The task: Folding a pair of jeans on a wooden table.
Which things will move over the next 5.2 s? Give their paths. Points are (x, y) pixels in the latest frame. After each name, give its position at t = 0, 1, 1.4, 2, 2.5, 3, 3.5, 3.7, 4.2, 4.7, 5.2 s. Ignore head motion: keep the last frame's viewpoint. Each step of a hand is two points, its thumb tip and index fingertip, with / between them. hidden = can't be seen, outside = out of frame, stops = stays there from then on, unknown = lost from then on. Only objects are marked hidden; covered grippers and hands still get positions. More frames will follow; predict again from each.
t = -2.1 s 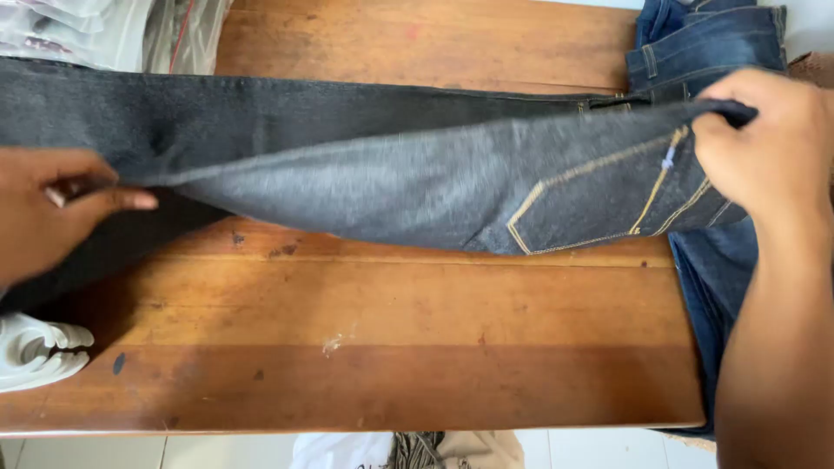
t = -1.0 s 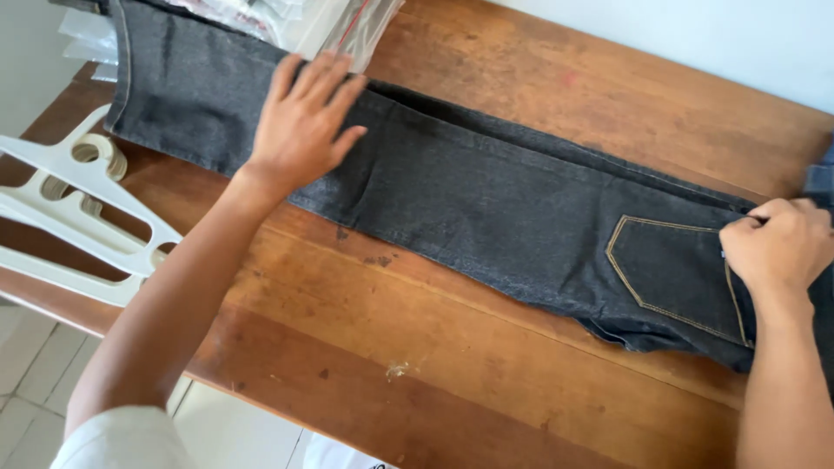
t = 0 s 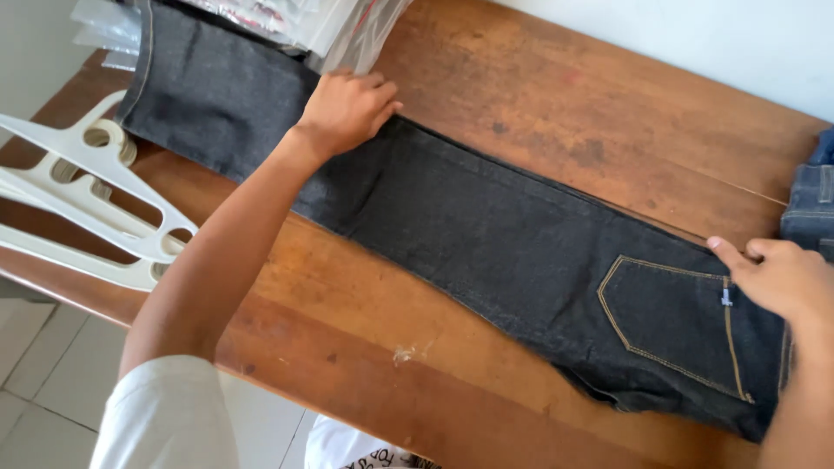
black denim jeans: (450, 219) (458, 191) (453, 193) (451, 199) (461, 212) stops
stack of white plastic hangers: (72, 202) (72, 202) (72, 202) (72, 202) (39, 201) (34, 215) (27, 222) (35, 204) (32, 190) (54, 196) (43, 185)
left hand: (393, 100)/(379, 97) (225, 123)/(200, 146) (230, 116)/(208, 119) (189, 140)/(152, 136) (138, 222)/(106, 197) (95, 245)/(73, 267) (79, 281)/outside (61, 277)/outside (11, 259)/outside outside outside
right hand: (717, 242)/(759, 290) (442, 248)/(443, 242) (420, 263)/(438, 251) (325, 262)/(322, 232) (135, 211)/(145, 182) (113, 232)/(90, 208) (95, 283)/(123, 262) (88, 279)/(120, 260) (28, 293)/(67, 254) (62, 229)/(43, 189) (91, 220)/(93, 189)

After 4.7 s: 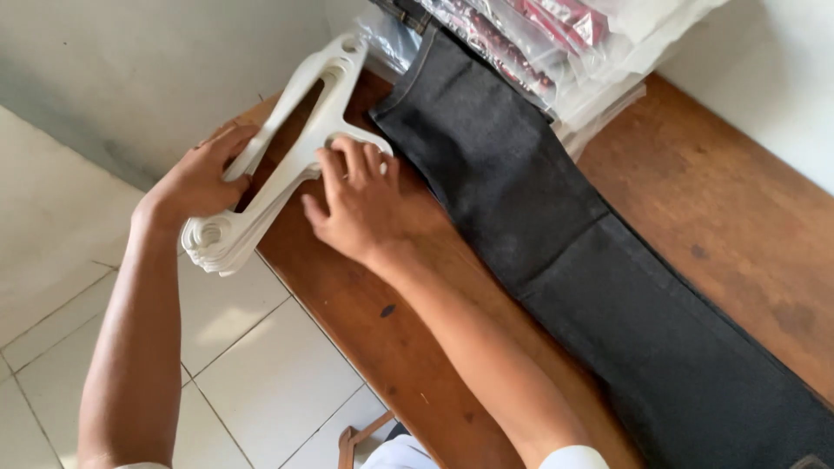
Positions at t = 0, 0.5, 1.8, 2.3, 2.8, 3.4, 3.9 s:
black denim jeans: (625, 313) (625, 313) (625, 313) (625, 313) (625, 313) (625, 313) (609, 320)
stack of white plastic hangers: (289, 150) (281, 134) (275, 145) (263, 141) (257, 142) (278, 141) (278, 141)
left hand: (236, 185)/(257, 128) (247, 133)/(251, 96) (283, 110)/(267, 92) (285, 113)/(251, 92) (245, 180)/(235, 107) (350, 151)/(310, 60) (423, 123)/(386, 99)
right hand: (310, 192)/(320, 159) (319, 187)/(331, 161) (287, 224)/(321, 175) (305, 201)/(320, 176) (311, 190)/(326, 168) (399, 196)/(417, 145) (570, 321)/(604, 269)

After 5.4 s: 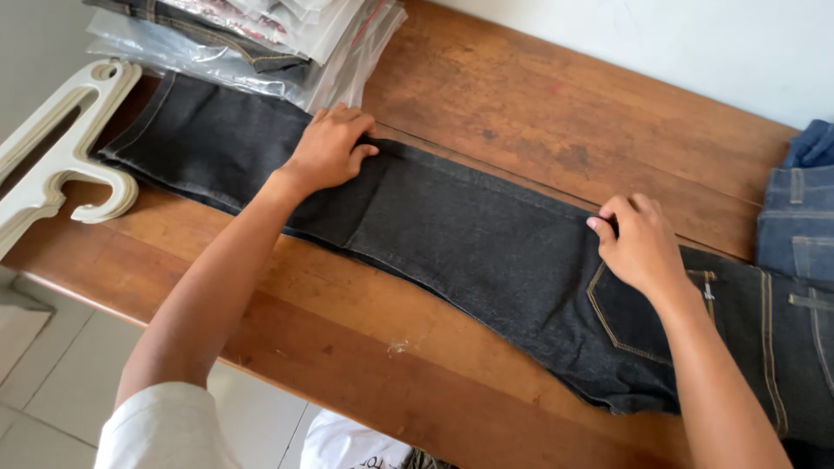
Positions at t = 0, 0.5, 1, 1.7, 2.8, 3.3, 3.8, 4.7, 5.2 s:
black denim jeans: (443, 228) (436, 236) (444, 237) (475, 249) (451, 245) stops
left hand: (368, 150)/(368, 138) (370, 152)/(357, 132) (368, 157)/(364, 138) (446, 238)/(457, 177) (305, 161)/(253, 120) (242, 146)/(190, 112) (236, 143)/(191, 109) (376, 240)/(378, 188) (500, 286)/(526, 229)
right hand: (598, 223)/(607, 219) (636, 241)/(684, 234) (666, 246)/(711, 264) (690, 295)/(724, 259) (559, 326)/(577, 261) (558, 320)/(575, 262) (558, 321)/(575, 263) (558, 323)/(571, 255) (635, 303)/(648, 254)

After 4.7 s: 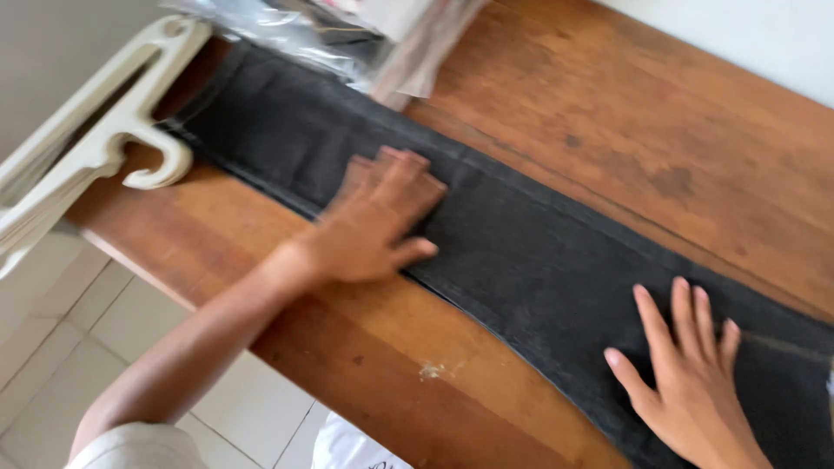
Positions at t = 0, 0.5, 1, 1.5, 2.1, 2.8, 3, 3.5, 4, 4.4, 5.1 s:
left hand: (427, 245)/(436, 185) (558, 315)/(598, 255) (562, 319)/(602, 255) (562, 318)/(601, 255) (566, 320)/(607, 259) (570, 321)/(611, 259) (570, 320)/(611, 260) (571, 323)/(611, 262) (561, 318)/(605, 254) (454, 217)/(447, 146) (368, 252)/(431, 233)
right hand: (614, 364)/(645, 292) (711, 357)/(736, 302) (594, 373)/(607, 304) (626, 331)/(647, 273) (711, 361)/(766, 309) outside outside outside (610, 379)/(653, 297) (604, 376)/(638, 295) (567, 398)/(562, 341)

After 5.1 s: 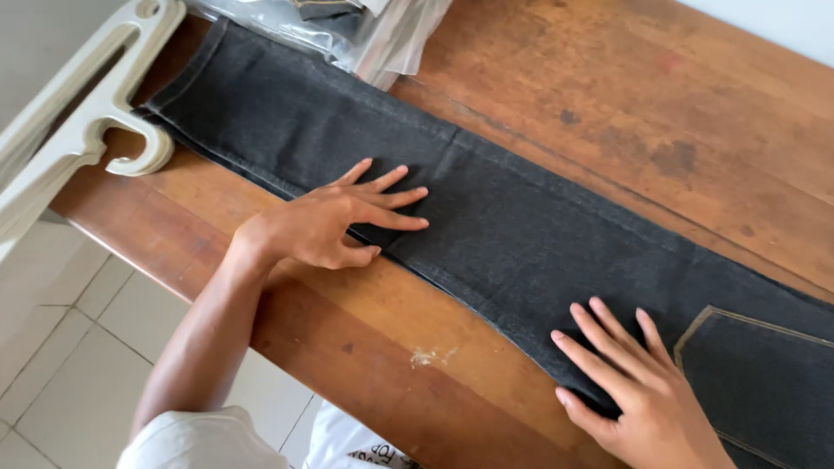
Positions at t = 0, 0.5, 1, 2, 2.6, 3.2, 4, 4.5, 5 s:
black denim jeans: (502, 237) (502, 237) (502, 237) (502, 237) (502, 237) (502, 237) (502, 237) (481, 228) (474, 229)
left hand: (357, 248)/(421, 228) (324, 242)/(401, 215) (286, 217)/(342, 173) (335, 254)/(362, 163) (268, 157)/(252, 104) (269, 140)/(223, 92) (221, 99)/(138, 52) (135, 74)/(108, 50) (127, 71)/(120, 73)
right hand: (563, 397)/(559, 339) (567, 389)/(554, 357) (566, 377)/(558, 373) (540, 388)/(541, 335) (531, 409)/(534, 323) (535, 412)/(539, 323) (529, 403)/(533, 320) (530, 403)/(534, 321) (555, 379)/(531, 337)

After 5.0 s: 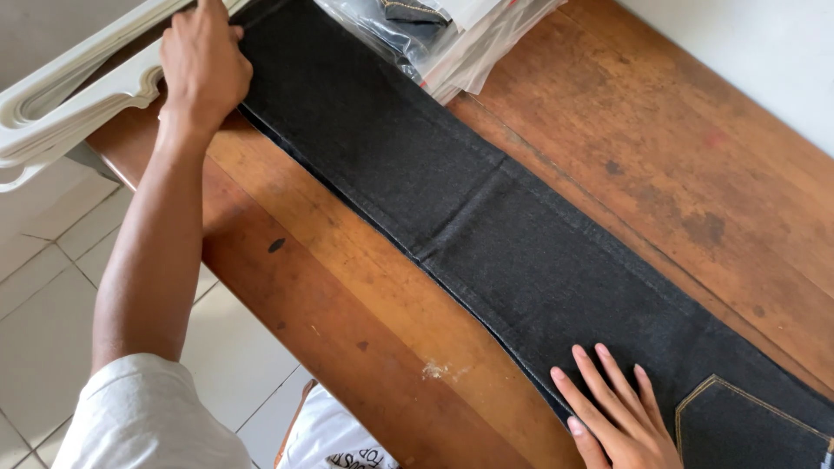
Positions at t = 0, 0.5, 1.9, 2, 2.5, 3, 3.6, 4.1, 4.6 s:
left hand: (228, 38)/(222, 38) (333, 97)/(313, 46) (407, 147)/(389, 82) (413, 157)/(390, 93) (393, 137)/(377, 70) (398, 107)/(373, 40) (385, 106)/(365, 45) (476, 253)/(492, 183) (370, 99)/(349, 47)
right hand: (576, 423)/(559, 377) (549, 447)/(560, 378) (655, 400)/(686, 347) (652, 401)/(685, 348) (656, 408)/(695, 351) stops

